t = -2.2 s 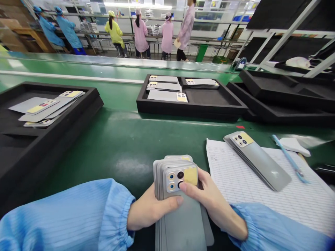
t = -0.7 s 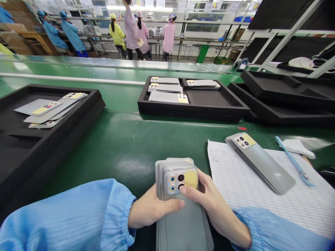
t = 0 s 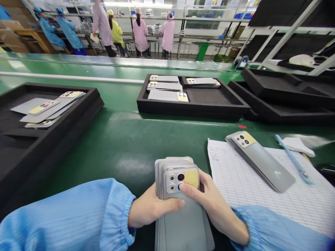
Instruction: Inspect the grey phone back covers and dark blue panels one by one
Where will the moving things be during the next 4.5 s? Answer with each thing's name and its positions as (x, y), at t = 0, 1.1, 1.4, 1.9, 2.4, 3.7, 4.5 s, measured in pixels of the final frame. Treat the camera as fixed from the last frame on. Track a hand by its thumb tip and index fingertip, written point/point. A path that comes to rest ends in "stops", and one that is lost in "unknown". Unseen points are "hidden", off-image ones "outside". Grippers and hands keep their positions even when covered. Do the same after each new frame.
left hand: (188, 203)/(189, 169) (188, 204)/(188, 174) (187, 204)/(188, 176) (188, 206)/(190, 178) (187, 207)/(190, 177) stops

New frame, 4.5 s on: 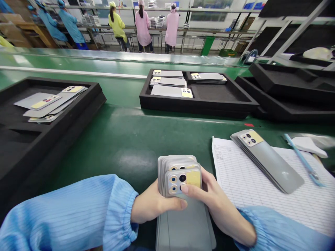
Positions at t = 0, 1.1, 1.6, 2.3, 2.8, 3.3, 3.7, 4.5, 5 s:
left hand: (191, 206)/(195, 174) (191, 209)/(198, 176) (189, 208)/(199, 179) (189, 209)/(197, 179) (190, 208)/(196, 175) (190, 208)/(196, 177) (190, 209)/(197, 181) (188, 206)/(198, 183) (188, 202)/(196, 181)

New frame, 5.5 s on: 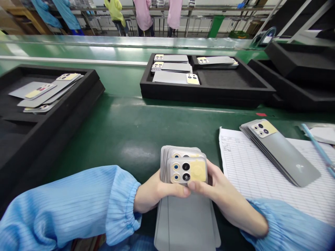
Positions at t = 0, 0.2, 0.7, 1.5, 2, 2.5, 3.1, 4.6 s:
left hand: (195, 194)/(203, 168) (194, 191)/(202, 167) (195, 194)/(203, 169) (194, 198)/(205, 176) (194, 196)/(202, 173) (197, 196)/(206, 169) (202, 202)/(211, 169) (198, 197)/(206, 170)
right hand: (185, 179)/(181, 157) (186, 178)/(182, 157) (186, 180)/(183, 157) (189, 184)/(185, 155) (188, 181)/(184, 155) (190, 182)/(188, 148) (191, 186)/(190, 147) (189, 181)/(188, 155)

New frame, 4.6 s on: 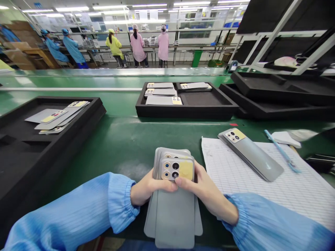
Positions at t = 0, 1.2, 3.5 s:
right hand: (174, 178)/(173, 159) (175, 168)/(171, 161) outside

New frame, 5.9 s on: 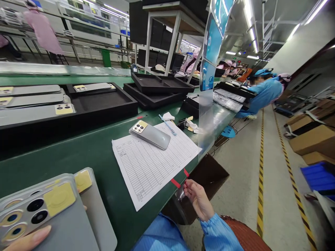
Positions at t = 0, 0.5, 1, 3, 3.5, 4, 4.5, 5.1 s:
stack of grey phone back covers: hidden (59, 248) outside (22, 240) outside outside (51, 234) (36, 248)
light blue pen: (167, 125) (167, 125) (167, 125) (167, 125) (167, 125) (167, 125) (165, 124) (161, 118)
right hand: (188, 179)/(185, 182) (178, 182)/(175, 180) unknown

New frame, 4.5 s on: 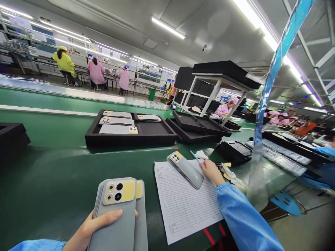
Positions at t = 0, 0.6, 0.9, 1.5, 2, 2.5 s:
light blue pen: (199, 161) (195, 155) (192, 147) (201, 139) (205, 186) (200, 178)
right hand: (199, 162)/(199, 160) (193, 157)/(193, 155) (192, 150)/(192, 148) (198, 142)/(198, 139) (197, 177)/(198, 171) (194, 176)/(195, 167)

